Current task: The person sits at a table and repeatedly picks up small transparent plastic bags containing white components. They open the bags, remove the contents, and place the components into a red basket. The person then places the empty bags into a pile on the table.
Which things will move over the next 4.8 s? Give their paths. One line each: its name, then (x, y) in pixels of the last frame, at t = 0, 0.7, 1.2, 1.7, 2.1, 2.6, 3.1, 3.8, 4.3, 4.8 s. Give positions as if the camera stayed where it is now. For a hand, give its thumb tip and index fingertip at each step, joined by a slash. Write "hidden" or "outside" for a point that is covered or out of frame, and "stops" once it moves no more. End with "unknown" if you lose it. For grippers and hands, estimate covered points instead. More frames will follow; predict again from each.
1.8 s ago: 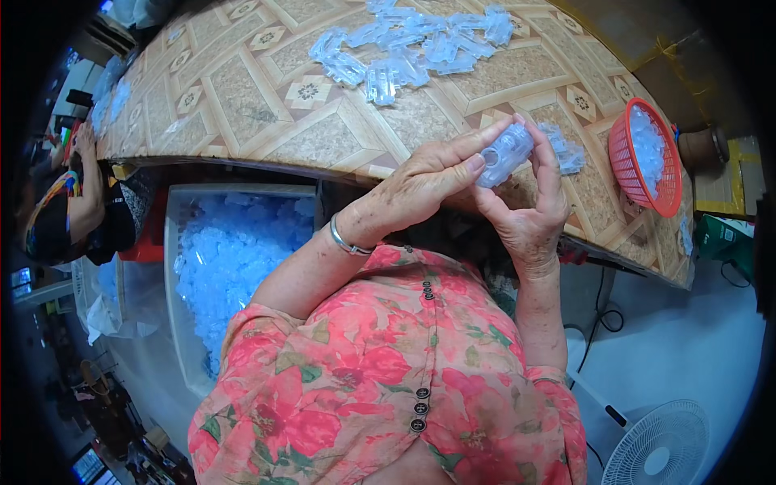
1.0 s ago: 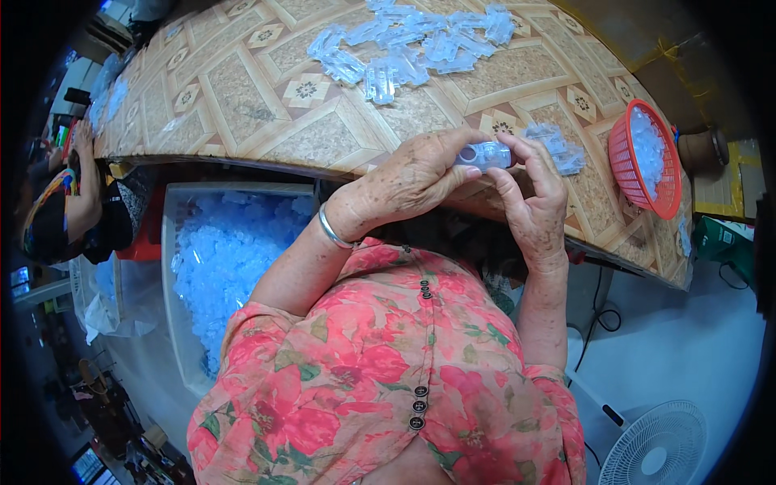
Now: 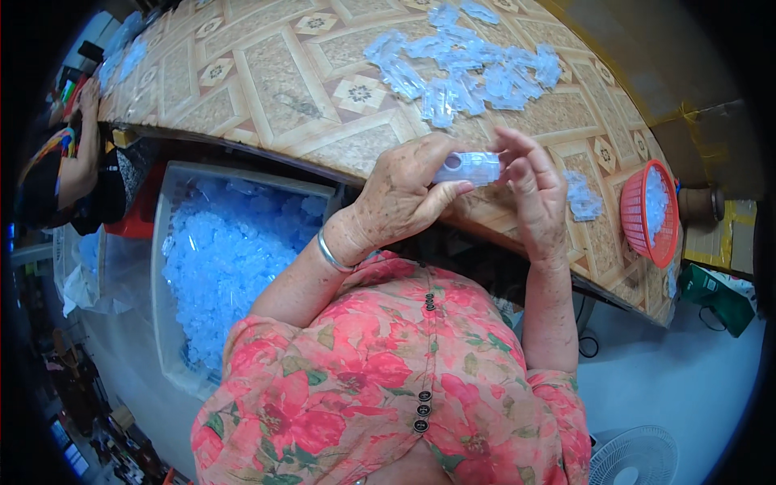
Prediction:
clear plastic case with round hole: (468, 169) (495, 189) (491, 171) (491, 171) (491, 171) (491, 171) (480, 160) (495, 178) stops
small translucent plastic cap: hidden hidden hidden hidden hidden (540, 198) (524, 208) (499, 176) (495, 168) hidden
left hand: (461, 184)/(461, 153) (483, 202)/(488, 175) (220, 63)/(154, 66) (223, 35)/(184, 46) (225, 28)/(186, 33) (475, 199)/(473, 128) (473, 189)/(473, 143) (480, 194)/(491, 163) (492, 195)/(492, 151) (498, 173)/(493, 162)
right hand: (495, 161)/(496, 135) (637, 204)/(642, 200) (647, 217)/(651, 213) (507, 174)/(512, 162) (503, 180)/(509, 164) (543, 209)/(544, 190) (524, 216)/(528, 198) (498, 185)/(504, 165) (504, 181)/(506, 159) (499, 165)/(500, 162)

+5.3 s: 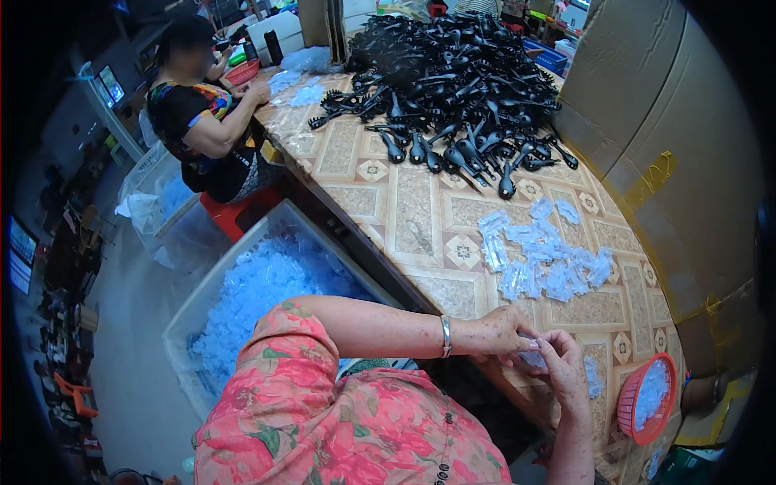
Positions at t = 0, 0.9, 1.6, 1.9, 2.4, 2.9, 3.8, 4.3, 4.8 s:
clear plastic shell: hidden hidden hidden hidden (480, 286) (532, 368) (544, 357) stops
clear plastic shell: (593, 384) (593, 384) (593, 384) (593, 384) (589, 384) (575, 397) (555, 382) stops
clear plastic shell: hidden hidden hidden hidden (502, 230) (502, 230) (502, 230) (500, 224) (487, 248)
left hand: (535, 348)/(538, 342) (536, 348)/(539, 338) (392, 267)/(396, 249) (487, 263)/(496, 241) (463, 299)/(474, 288) (511, 379)/(559, 349) (528, 364)/(547, 341) (490, 253)/(496, 220) (476, 276)/(484, 255)
right hand: (540, 339)/(539, 342) (548, 341)/(547, 341) (559, 378)/(560, 374) (565, 399)/(566, 395) (575, 393)/(604, 385) (561, 409)/(591, 391) (537, 393)/(575, 375) (544, 397)/(577, 381) (547, 396)/(576, 381)

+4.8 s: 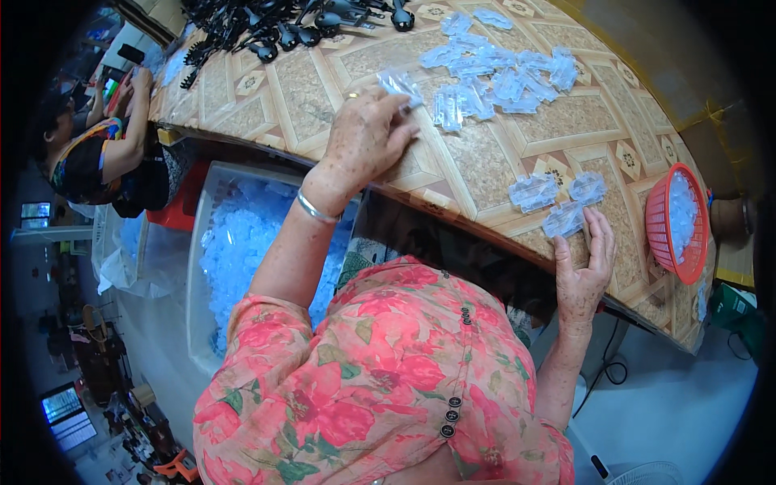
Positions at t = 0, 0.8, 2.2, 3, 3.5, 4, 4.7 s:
clear plastic shell: (533, 192) (533, 192) (560, 166) (553, 176) (556, 176) hidden hidden
clear plastic shell: (564, 219) (564, 219) (573, 194) (566, 201) (572, 200) (600, 222) (600, 222)
clear plastic shell: (400, 87) (464, 159) (494, 164) (518, 159) stops
clear plastic shell: (447, 109) (447, 109) (447, 109) (458, 110) (455, 116) (455, 137) (454, 134)
left hand: (407, 124)/(405, 97) (450, 179)/(454, 143) (477, 199)/(502, 156) (457, 145)/(451, 114) (446, 131)/(442, 94) (439, 151)/(439, 120) (443, 167)/(442, 125)
right hand: (558, 237)/(586, 211) (559, 236)/(586, 212) (555, 188)/(571, 163) (546, 197)/(568, 168) (547, 193)/(579, 163) (505, 166)/(548, 134) (501, 172)/(544, 138)

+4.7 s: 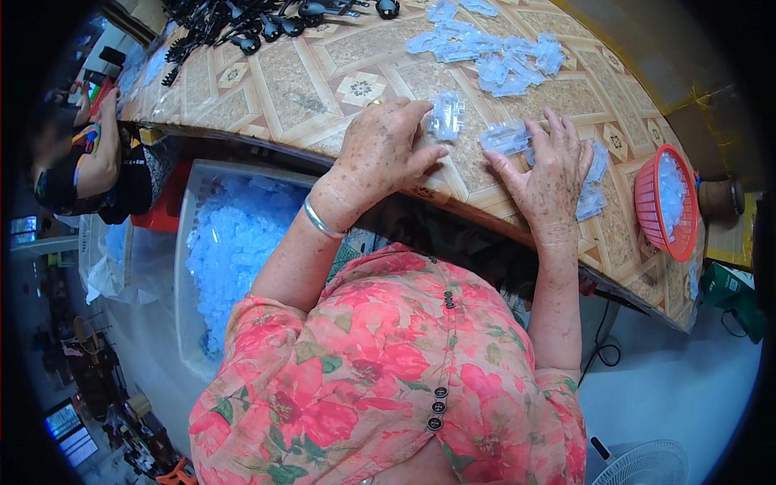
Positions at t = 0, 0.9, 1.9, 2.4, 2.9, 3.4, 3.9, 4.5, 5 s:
clear plastic shell: (445, 115) (466, 93) (546, 130) (551, 153) hidden hidden hidden hidden hidden
clear plastic shell: (495, 73) (495, 73) (502, 73) (500, 85) (539, 147) (571, 156) (567, 165) hidden hidden
left hand: (432, 152)/(430, 109) (458, 123)/(454, 106) (490, 82)/(497, 61) (484, 97)/(491, 81) (518, 149)/(530, 129) (478, 94)/(488, 68) (484, 100)/(486, 78) (485, 108)/(481, 92) (513, 119)/(514, 82)
right hand: (490, 155)/(532, 121) (490, 166)/(527, 121) (540, 137)/(547, 127) (534, 159)/(561, 131) (512, 170)/(556, 131) (559, 176)/(597, 147) (566, 182)/(588, 148) (539, 143)/(557, 138) (528, 141)/(561, 111)

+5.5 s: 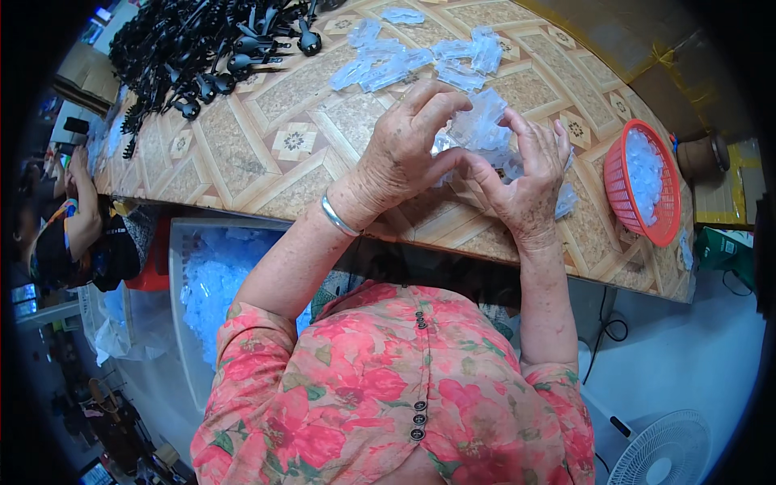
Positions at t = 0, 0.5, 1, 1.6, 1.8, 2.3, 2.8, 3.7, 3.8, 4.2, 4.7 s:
clear plastic shell: (481, 119) (492, 137) (507, 157) (507, 157) (507, 157) hidden hidden hidden hidden hidden hidden
clear plastic shell: (460, 75) (460, 75) (460, 75) (443, 103) (424, 101) (457, 145) (448, 149) (448, 149) (448, 149) hidden hidden
clear plastic shell: (486, 53) (486, 53) (486, 53) (486, 53) (486, 53) (486, 53) (484, 52) (463, 66) (451, 69) (417, 100) (418, 119)
left hand: (464, 150)/(468, 106) (470, 167)/(478, 117) (443, 119)/(444, 86) (430, 118)/(429, 98) (419, 118)/(413, 90) (451, 164)/(451, 118) (470, 73)/(466, 36) (454, 67)/(462, 60) (430, 71)/(448, 65) (393, 98)/(416, 88) (401, 127)/(414, 96)
right hand: (462, 159)/(503, 112) (482, 170)/(520, 135) (498, 185)/(536, 158) (491, 187)/(529, 155) (493, 187)/(529, 154) (495, 186)/(529, 154) (493, 194)/(526, 160) (496, 193)/(524, 158) (497, 192)/(524, 158) (497, 187)/(523, 156) (496, 185)/(523, 154)

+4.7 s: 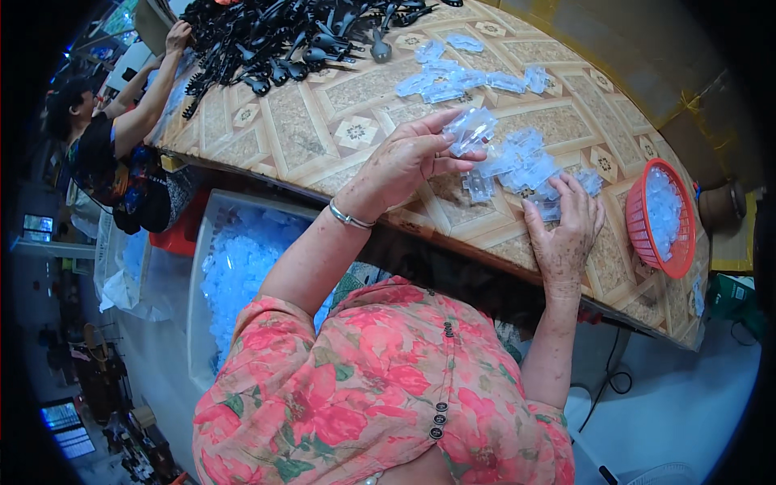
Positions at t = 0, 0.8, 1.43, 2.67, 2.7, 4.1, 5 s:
clear plastic shell: (469, 130) (535, 191) (535, 192) (440, 117) (442, 118) (555, 173) hidden
clear plastic shell: (413, 84) (413, 84) (413, 84) (413, 84) (413, 84) (409, 91) (486, 162)
left hand: (454, 134)/(467, 112) (536, 201)/(541, 171) (523, 191)/(527, 175) (415, 113)/(420, 114) (417, 116)/(424, 117) (413, 103)/(409, 80) (491, 173)/(484, 140)
right hand: (528, 204)/(555, 179) (526, 221)/(548, 175) (527, 212)/(556, 181) (556, 199)/(579, 176) (556, 199)/(579, 177) (558, 191)/(574, 179) (514, 215)/(547, 175)

